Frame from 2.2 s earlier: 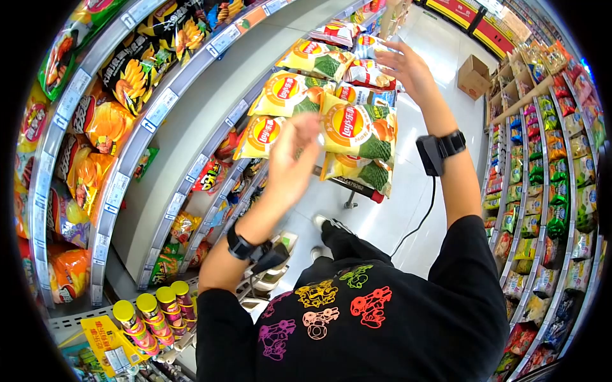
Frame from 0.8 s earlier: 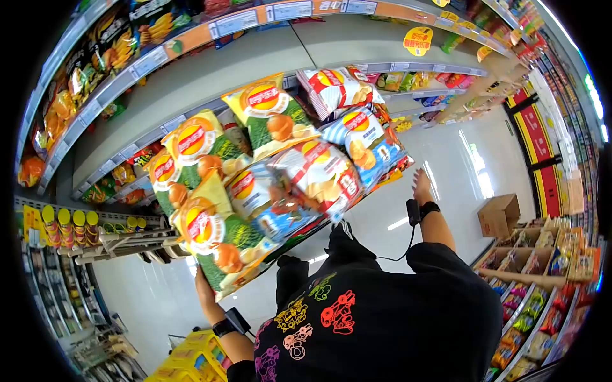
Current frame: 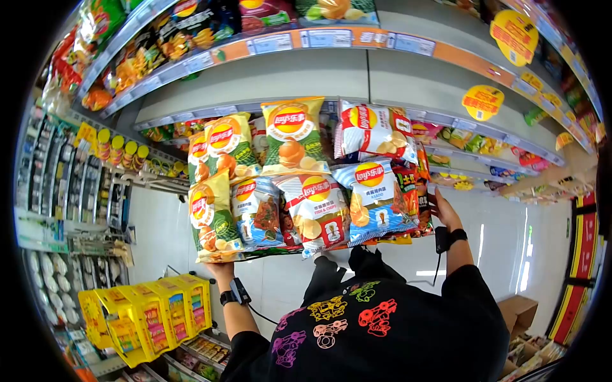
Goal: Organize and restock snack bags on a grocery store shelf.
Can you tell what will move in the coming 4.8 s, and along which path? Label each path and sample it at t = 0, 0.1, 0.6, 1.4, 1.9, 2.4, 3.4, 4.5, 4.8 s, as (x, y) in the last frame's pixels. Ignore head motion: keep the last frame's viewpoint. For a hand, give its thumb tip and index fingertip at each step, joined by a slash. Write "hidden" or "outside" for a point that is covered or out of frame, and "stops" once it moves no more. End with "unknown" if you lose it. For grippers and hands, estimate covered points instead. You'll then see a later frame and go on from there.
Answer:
shopping cart loaded with snacks: (311, 191) (311, 190) (312, 189) (310, 185) (326, 183) stops
white and red Lay's chip bag: (376, 131) (376, 131) (376, 131) (394, 135) (391, 132) (389, 134) (385, 132) (357, 123) (352, 120)
left hand: (199, 252)/(208, 238) (199, 253)/(208, 239) (200, 251)/(208, 239) (202, 260)/(210, 243) (335, 195)/(326, 171) (357, 156)/(352, 152) (356, 155)/(334, 141) (359, 138)/(349, 114) (363, 136)/(353, 112)
right hand: (436, 189)/(426, 197) (435, 189)/(426, 196) (434, 183)/(423, 193) (425, 133)/(411, 134) (415, 131)/(403, 133) (416, 133)/(399, 135) (415, 120)/(402, 120) (387, 128)/(388, 118) (365, 131)/(361, 110)

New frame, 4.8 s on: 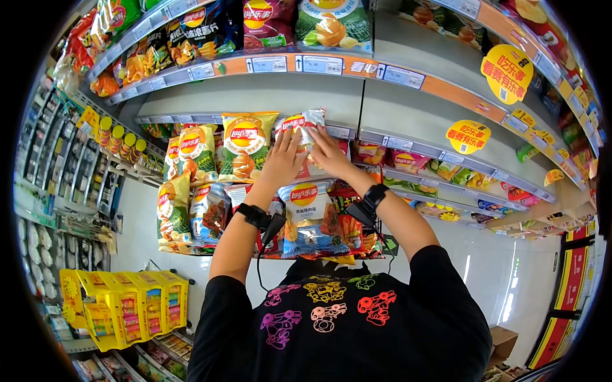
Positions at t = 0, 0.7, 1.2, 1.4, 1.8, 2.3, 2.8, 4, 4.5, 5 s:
maroon Lay's chip bag: (268, 24) (268, 24) (268, 24) (268, 24) (268, 17) (269, 11) (264, 8) (357, 149) (391, 188) (376, 168)
left hand: (305, 154)/(299, 131) (280, 119)/(303, 136) (273, 56)/(280, 61) (280, 31)/(256, 30) (267, 44)/(247, 30) (265, 34)/(251, 21) (258, 19)/(251, 9) (339, 208)/(337, 146) (385, 225)/(388, 189) (378, 199)/(381, 167)
right hand: (311, 150)/(311, 130) (404, 162)/(395, 139) (402, 82)/(397, 68) (367, 26)/(373, 16) (279, 35)/(296, 22) (261, 18)/(286, 6) (257, 11)/(288, 0) (364, 183)/(378, 147) (400, 199)/(402, 187) (380, 186)/(388, 170)

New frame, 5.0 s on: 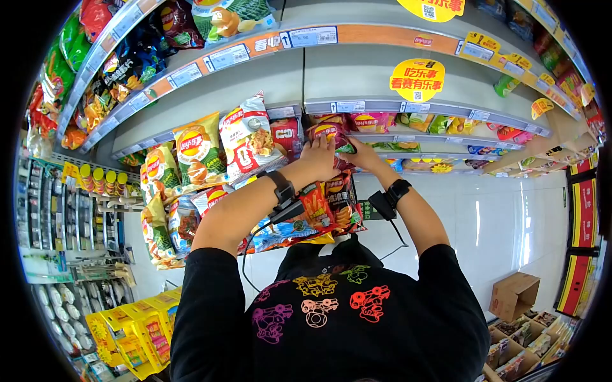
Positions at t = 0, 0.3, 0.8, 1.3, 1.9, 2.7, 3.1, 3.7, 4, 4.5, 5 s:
maroon Lay's chip bag: (332, 138) (329, 136) (328, 135) (323, 148) stops
blue and green Lay's chip bag: (232, 17) (232, 17) (232, 17) (232, 17) (226, 6) (200, 9) (182, 87) (168, 217) (160, 211) (161, 228) (166, 225)
left hand: (336, 171)/(333, 136) (329, 171)/(335, 138) (334, 167)/(333, 124) (167, 92)/(190, 91) (214, 41)/(202, 36) (176, 35)/(182, 29) (161, 127)/(164, 107) (170, 265)/(150, 234) (158, 254)/(135, 227) (152, 234)/(143, 214) (158, 234)/(152, 213)
right hand: (338, 156)/(345, 137) (333, 164)/(339, 144) (341, 153)/(346, 125) (290, 169)/(263, 125) (238, 28)/(250, 7) (201, 13)/outside (185, 92)/(198, 71) (188, 245)/(184, 218) (176, 238)/(175, 215) (160, 236)/(147, 217) (167, 241)/(156, 216)

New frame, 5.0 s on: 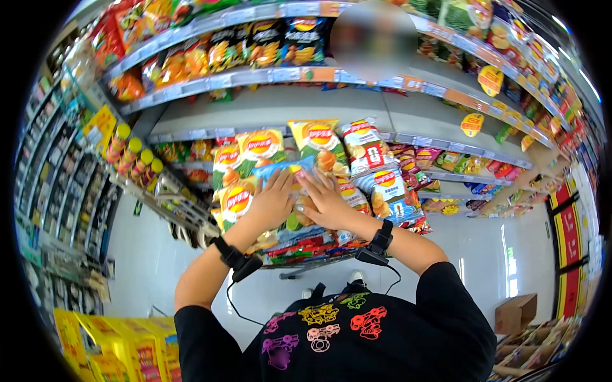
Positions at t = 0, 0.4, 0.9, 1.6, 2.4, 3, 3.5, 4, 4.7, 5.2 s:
blue and green Lay's chip bag: (287, 199) (305, 195) stops
maroon Lay's chip bag: (345, 42) (345, 42) (345, 42) (347, 42) (391, 55) (461, 200) (437, 202) (428, 201) (427, 201) (422, 205)
left hand: (293, 198)/(291, 174) (343, 112)/(353, 128) (341, 50)/(336, 49) (346, 53)/(325, 43) (387, 77)/(375, 52) (454, 245)/(456, 212) (439, 231)/(429, 216) (437, 230)/(422, 214) (436, 220)/(427, 210) (415, 218)/(410, 205)
right hand: (304, 208)/(303, 176) (389, 147)/(381, 133) (381, 57)/(380, 52) (357, 60)/(362, 58) (406, 62)/(400, 64) (459, 225)/(465, 206) (440, 220)/(443, 200) (431, 217)/(433, 197) (426, 217)/(429, 197) (426, 215)/(431, 196)

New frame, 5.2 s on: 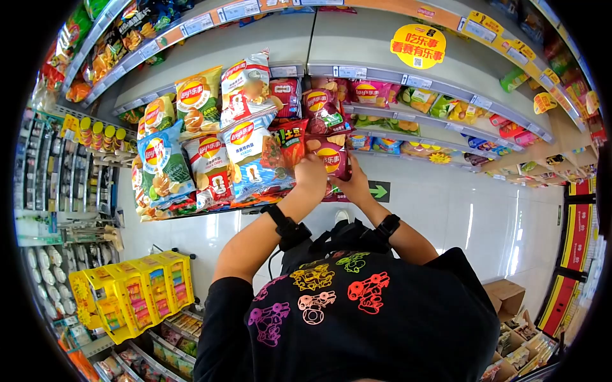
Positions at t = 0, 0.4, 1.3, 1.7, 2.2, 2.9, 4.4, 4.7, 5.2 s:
maroon Lay's chip bag: (324, 110) (324, 110) (324, 110) (313, 102) (311, 102) (291, 98) (311, 107) (307, 99) (307, 99)
left hand: (315, 182)/(311, 163) (302, 180)/(307, 166) (332, 177)/(332, 142) (331, 178)/(332, 144) (316, 136)/(311, 118) (286, 125)/(282, 110) (253, 116)/(234, 94) (169, 104)/(185, 94) (114, 64)/(120, 61)
right hand: (330, 179)/(349, 152) (328, 174)/(347, 144) (354, 136)/(357, 124) (320, 120)/(328, 98) (321, 95)/(328, 90) (273, 81)/(293, 87) (308, 101)/(304, 85) (313, 79)/(316, 55) (166, 36)/(178, 19)

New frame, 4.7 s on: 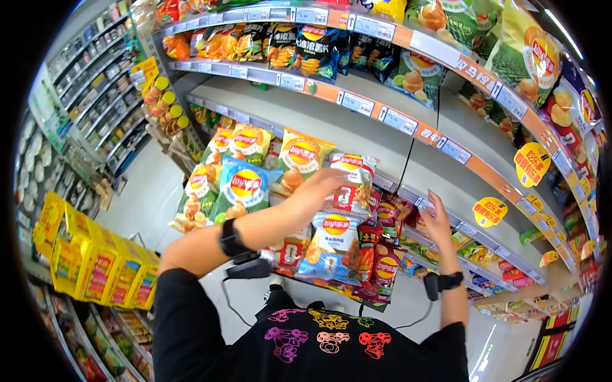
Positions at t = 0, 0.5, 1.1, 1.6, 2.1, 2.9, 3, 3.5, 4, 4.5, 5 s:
black and blue Lay's wavy chip bag: (317, 52) (317, 52) (316, 48) (347, 57) (367, 62) (387, 71) (384, 69) (374, 64) (371, 66) (406, 72) (393, 66)
left hand: (338, 176)/(346, 173) (268, 69)/(269, 70) (307, 64)/(296, 59) (340, 72)/(328, 69) (356, 95)/(349, 74) (368, 101)/(362, 70) (371, 99)/(362, 67) (355, 44)/(345, 35) (365, 59)/(357, 36) (385, 95)/(396, 58) (393, 74)/(386, 45)
right hand: (419, 211)/(427, 193) (347, 100)/(358, 90) (318, 56)/(335, 57) (353, 57)/(369, 54) (369, 82)/(390, 57) (394, 97)/(403, 75) (387, 77)/(399, 69) (366, 75)/(384, 67) (391, 45)/(392, 44) (421, 75)/(425, 66) (395, 88)/(403, 84)

